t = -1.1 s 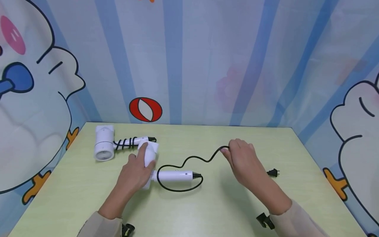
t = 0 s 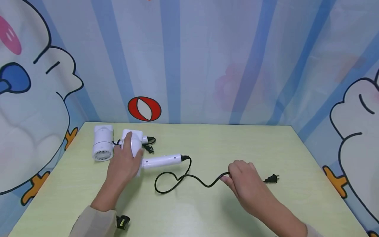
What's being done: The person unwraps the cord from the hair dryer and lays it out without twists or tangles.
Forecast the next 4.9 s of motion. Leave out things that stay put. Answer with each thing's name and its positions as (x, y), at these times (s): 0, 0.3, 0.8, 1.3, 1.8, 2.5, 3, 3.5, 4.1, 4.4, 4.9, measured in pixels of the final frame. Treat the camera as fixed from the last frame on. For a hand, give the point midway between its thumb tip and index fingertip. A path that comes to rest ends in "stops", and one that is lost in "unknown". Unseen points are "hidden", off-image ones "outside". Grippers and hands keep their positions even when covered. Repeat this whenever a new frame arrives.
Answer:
white hair dryer with black cord: (148, 163) (148, 163) (148, 162) (146, 161) (143, 161) (137, 165) (143, 175) (160, 181) (176, 170) (178, 162) (179, 157)
left hand: (139, 139) (139, 138) (138, 138) (136, 138) (133, 138) (130, 141) (140, 149) (157, 152) (170, 145) (172, 140) (171, 136)
right hand: (224, 176) (222, 181) (224, 181) (235, 170) (249, 158) (279, 162) (294, 166) (288, 162) (281, 150) (282, 145) (282, 141)

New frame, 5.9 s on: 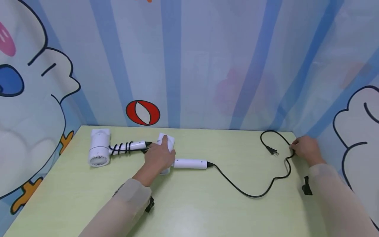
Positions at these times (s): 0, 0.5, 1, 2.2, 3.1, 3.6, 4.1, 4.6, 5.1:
white hair dryer with black cord: (114, 149) (114, 149) (114, 149) (114, 149) (117, 148) (111, 156) (106, 170) (105, 188) (116, 200)
left hand: (170, 141) (161, 140) (167, 166) (126, 139) (114, 133) (109, 140) (105, 150) (106, 161) (117, 172)
right hand: (284, 144) (262, 139) (215, 170) (204, 187) (206, 189) (206, 189) (205, 189) (204, 188) (204, 186)

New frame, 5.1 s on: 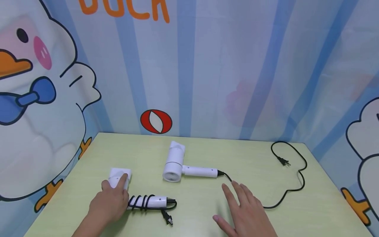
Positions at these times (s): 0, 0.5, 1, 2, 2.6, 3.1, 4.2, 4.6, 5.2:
white hair dryer with black cord: (133, 201) (159, 209) (174, 209) (174, 212) (173, 212) (168, 207) (164, 212) (163, 208) (160, 203)
left hand: (131, 178) (155, 181) (168, 182) (168, 184) (167, 184) (163, 180) (163, 180) (162, 177) (159, 174)
right hand: (215, 194) (215, 191) (217, 187) (206, 219) (209, 223) (211, 216) (223, 189) (218, 188) (217, 188)

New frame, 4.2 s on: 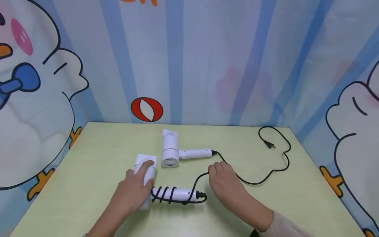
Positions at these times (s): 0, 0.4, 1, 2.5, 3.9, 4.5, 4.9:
white hair dryer with black cord: (158, 194) (156, 190) (153, 185) (153, 178) (153, 183) (153, 187) (153, 187)
left hand: (156, 165) (154, 163) (151, 159) (148, 154) (150, 156) stops
right hand: (213, 171) (208, 169) (207, 169) (206, 192) (220, 169) (220, 162) unknown

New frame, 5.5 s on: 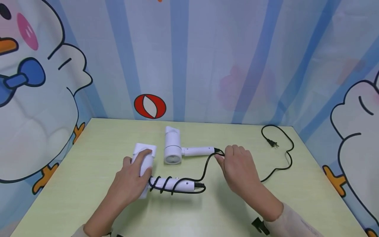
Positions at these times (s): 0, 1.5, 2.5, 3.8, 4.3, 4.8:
white hair dryer with black cord: (156, 183) (151, 177) (150, 176) (148, 177) stops
left hand: (153, 155) (148, 152) stops
right hand: (220, 157) (212, 177) (213, 183) (215, 168) (216, 165) (217, 162)

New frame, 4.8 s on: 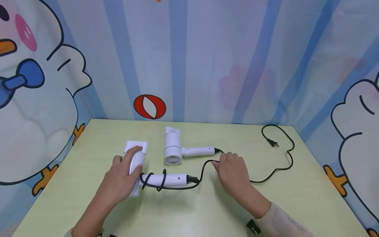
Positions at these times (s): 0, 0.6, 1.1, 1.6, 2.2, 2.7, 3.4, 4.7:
right hand: (217, 162) (217, 157) (217, 155) (219, 153) (218, 158) (217, 168) (214, 177) (211, 179)

